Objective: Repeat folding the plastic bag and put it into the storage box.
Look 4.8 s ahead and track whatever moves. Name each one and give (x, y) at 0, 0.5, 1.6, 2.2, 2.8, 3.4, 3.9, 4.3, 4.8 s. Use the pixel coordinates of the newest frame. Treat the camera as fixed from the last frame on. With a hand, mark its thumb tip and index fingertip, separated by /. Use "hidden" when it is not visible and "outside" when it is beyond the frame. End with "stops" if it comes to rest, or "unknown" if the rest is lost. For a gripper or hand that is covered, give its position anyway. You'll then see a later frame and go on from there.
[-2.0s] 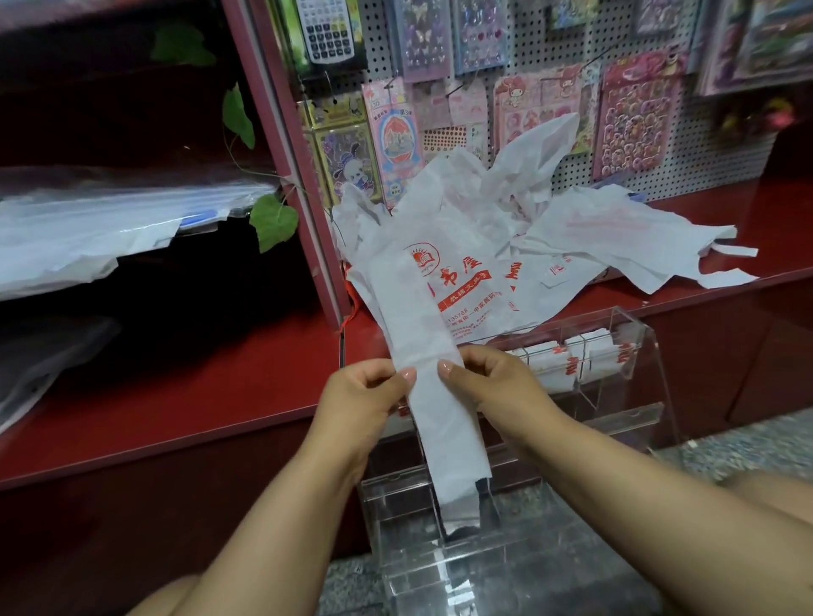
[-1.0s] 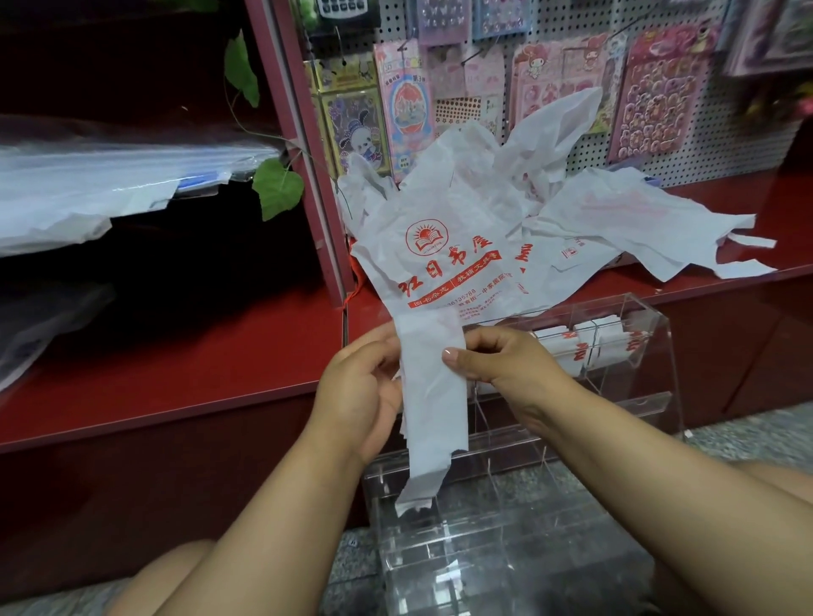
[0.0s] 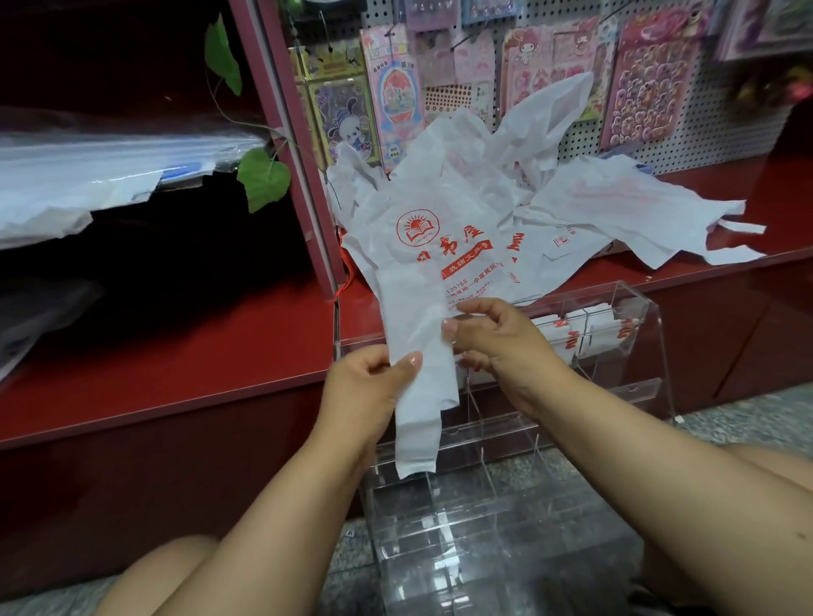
white plastic bag with red print: (419, 353) (391, 336) (436, 347) (417, 361) (416, 336) (438, 352) (438, 368) (493, 340) (605, 263)
left hand: (417, 355)/(422, 352) (395, 340)/(400, 341) (434, 376)/(431, 378) (412, 360)/(408, 386) (415, 354)/(422, 366) (434, 353)/(424, 384) (420, 354)/(423, 349) (475, 312)/(476, 312) (586, 239)/(588, 246)
right hand: (440, 326)/(455, 309) (420, 428)/(402, 408) (443, 349)/(445, 304) (430, 349)/(439, 310) (435, 336)/(441, 353) (442, 332)/(437, 336) (435, 342)/(438, 341) (493, 303)/(492, 299) (623, 238)/(620, 240)

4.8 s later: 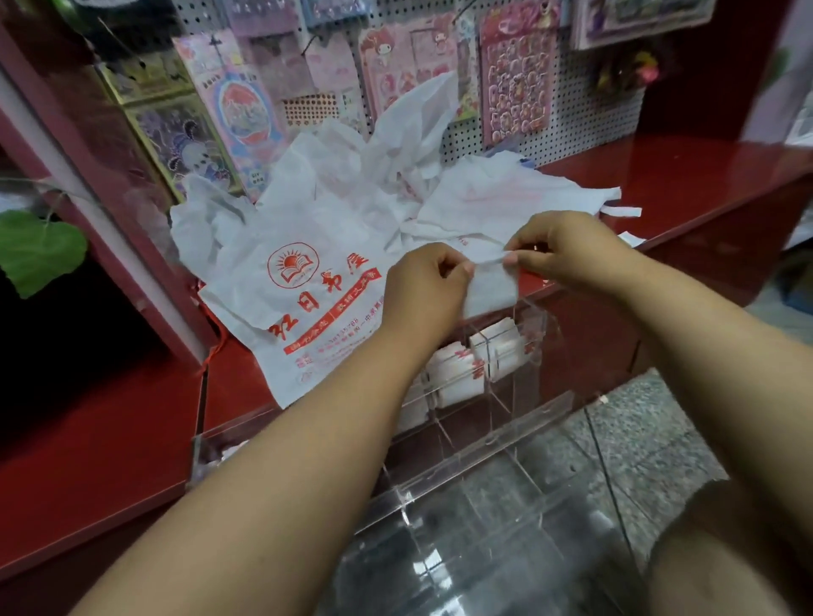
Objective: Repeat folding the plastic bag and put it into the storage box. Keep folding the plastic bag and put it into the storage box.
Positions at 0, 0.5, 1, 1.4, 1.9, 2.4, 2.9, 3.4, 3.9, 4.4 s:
white plastic bag with red print: (489, 287) (508, 315) (508, 345) hidden hidden hidden hidden hidden hidden hidden
white plastic bag with red print: (311, 282) (311, 282) (311, 282) (311, 282) (314, 334) (372, 416) (382, 414) (313, 413) (283, 413) (299, 420)
left hand: (465, 263)/(470, 270) (478, 298)/(484, 310) (441, 289)/(432, 327) (357, 369)/(352, 375) (350, 379)/(351, 395) (186, 411)/(165, 406) (227, 415)/(225, 366) (119, 472)/(101, 428) (51, 464)/(46, 469) (51, 451)/(39, 444)
right hand: (504, 255)/(503, 255) (518, 292)/(521, 294) (482, 286)/(495, 299) (427, 312)/(438, 324) (359, 344)/(361, 390) (464, 408)/(453, 404) (464, 375)/(456, 378) (426, 332)/(401, 324) (394, 339)/(392, 336) (388, 341)/(410, 311)

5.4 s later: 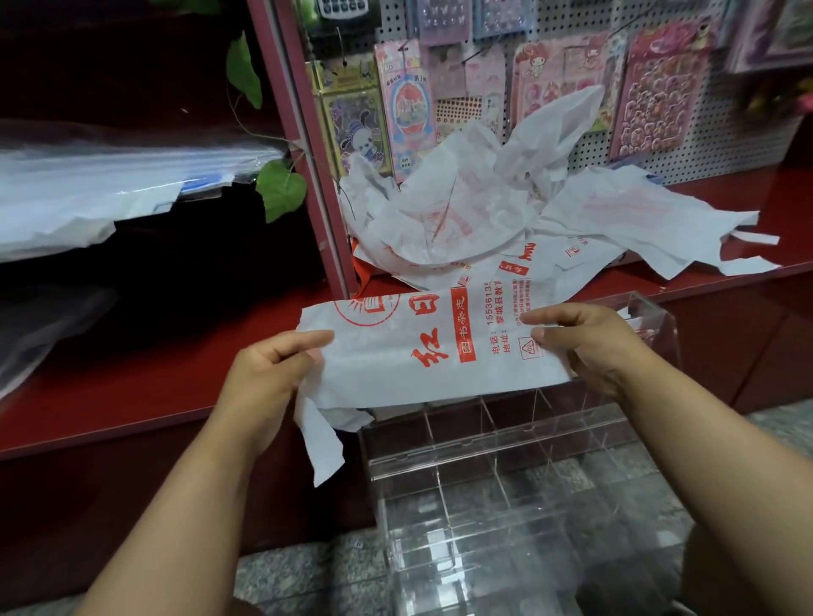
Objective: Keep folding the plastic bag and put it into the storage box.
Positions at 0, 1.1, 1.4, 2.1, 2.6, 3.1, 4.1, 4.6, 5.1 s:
white plastic bag with red print: (434, 345) (420, 365) (418, 409) (347, 368) (343, 379) (431, 372) (442, 416) (434, 422) (451, 393)
left hand: (321, 357)/(334, 337) (379, 393)/(389, 375) (412, 351)/(421, 356) (298, 300)/(308, 298) (284, 306)/(289, 304) (414, 343)/(425, 355) (401, 330)/(425, 324) (407, 370)/(417, 331) (438, 382)/(441, 397)
right hand: (531, 338)/(522, 321) (471, 251)/(474, 249) (367, 258)/(365, 240) (417, 413)/(426, 408) (434, 410)/(478, 424) (432, 359)/(425, 360) (442, 364)/(447, 362) (432, 376)/(446, 378) (449, 345)/(478, 316)

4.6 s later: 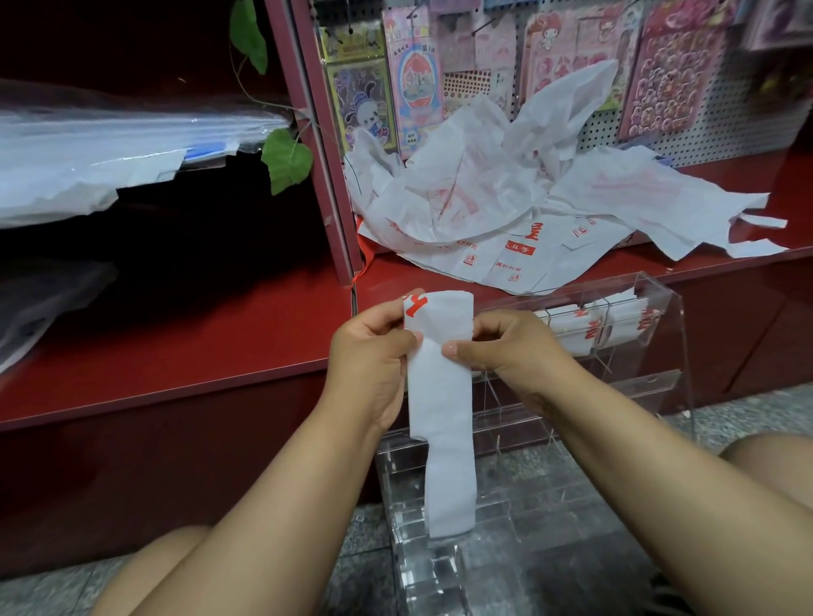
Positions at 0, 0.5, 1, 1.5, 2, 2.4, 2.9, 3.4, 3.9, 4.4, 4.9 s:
white plastic bag with red print: (442, 396) (459, 368) (408, 320) (435, 324) (431, 334) (431, 327) (451, 351) (433, 380) (404, 396) (409, 430) (412, 434)
left hand: (416, 344)/(427, 305) (447, 357)/(450, 372) (410, 309)/(396, 343) (436, 343)/(441, 349) (427, 338)/(417, 359) (428, 342)/(432, 350) (448, 354)/(444, 378) (423, 365)/(419, 368) (388, 387)/(379, 395) (390, 413)/(384, 421) (396, 333)/(393, 351)
right hand: (441, 350)/(456, 353) (459, 320)/(489, 291) (445, 383)/(456, 388) (455, 343)/(447, 349) (451, 365)/(457, 305) (448, 332)/(450, 343) (458, 340)/(468, 329) (441, 359)/(450, 363) (417, 378)/(420, 375) (421, 401)/(423, 405) (436, 369)/(432, 370)

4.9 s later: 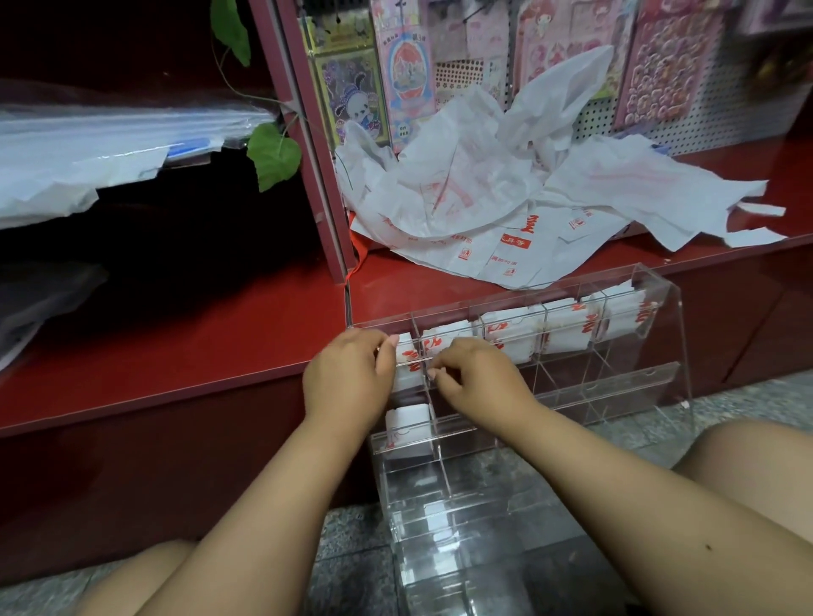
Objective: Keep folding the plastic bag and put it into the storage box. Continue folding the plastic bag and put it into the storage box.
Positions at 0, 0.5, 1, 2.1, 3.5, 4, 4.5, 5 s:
white plastic bag with faint red print: (452, 174) (452, 174) (452, 174) (444, 353) (421, 335) (413, 334) (417, 329) (421, 328)
left hand: (389, 332)/(387, 350) (408, 319)/(391, 300) (410, 322)/(392, 312) (345, 305)/(363, 327) (310, 342)/(308, 305) (290, 308)/(297, 312) (275, 293)/(284, 313) (304, 317)/(313, 311)
right hand: (431, 368)/(428, 368) (464, 291)/(464, 301) (418, 265)/(423, 244) (470, 462)/(479, 469) (524, 312)/(512, 274) (527, 286)/(526, 282) (514, 280)/(534, 258) (532, 292)/(523, 284)

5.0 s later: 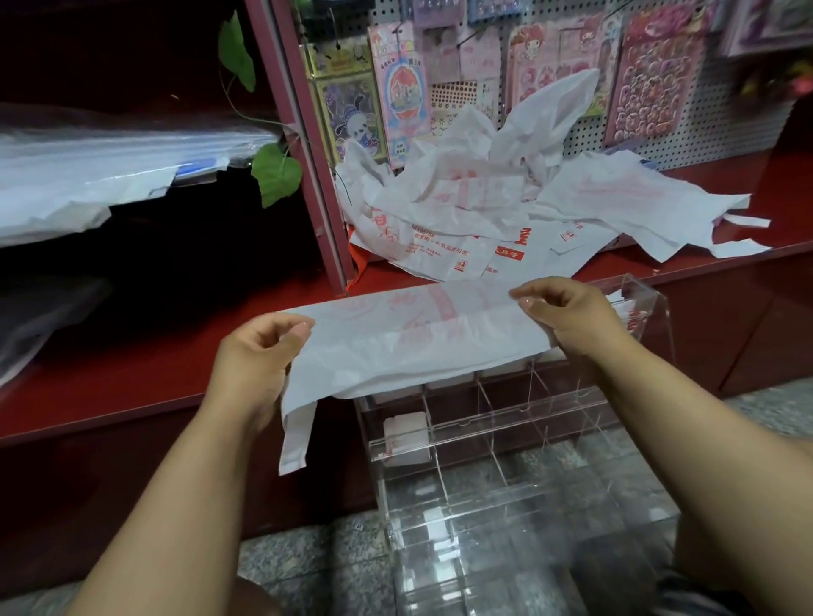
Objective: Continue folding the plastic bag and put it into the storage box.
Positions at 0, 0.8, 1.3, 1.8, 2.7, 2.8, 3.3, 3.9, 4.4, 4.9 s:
white plastic bag with faint red print: (417, 337) (407, 327) (405, 328) (384, 370) (350, 362) (344, 366) (340, 368) (408, 363) (418, 339) (433, 385)
left hand: (305, 327)/(313, 320) (320, 355)/(318, 336) (327, 378)/(305, 368) (386, 344)/(392, 340) (318, 299)/(315, 300) (308, 296)/(305, 301) (284, 294)/(282, 300) (341, 295)/(367, 314) (397, 324)/(404, 338) (382, 302)/(412, 306)
right hand: (523, 302)/(515, 294) (514, 316)/(512, 288) (497, 256)/(500, 248) (378, 235)/(371, 205) (414, 437)/(412, 417) (414, 432)/(420, 424) (407, 425)/(421, 434) (414, 376)/(412, 378) (433, 325)/(434, 337) (435, 319)/(438, 322)

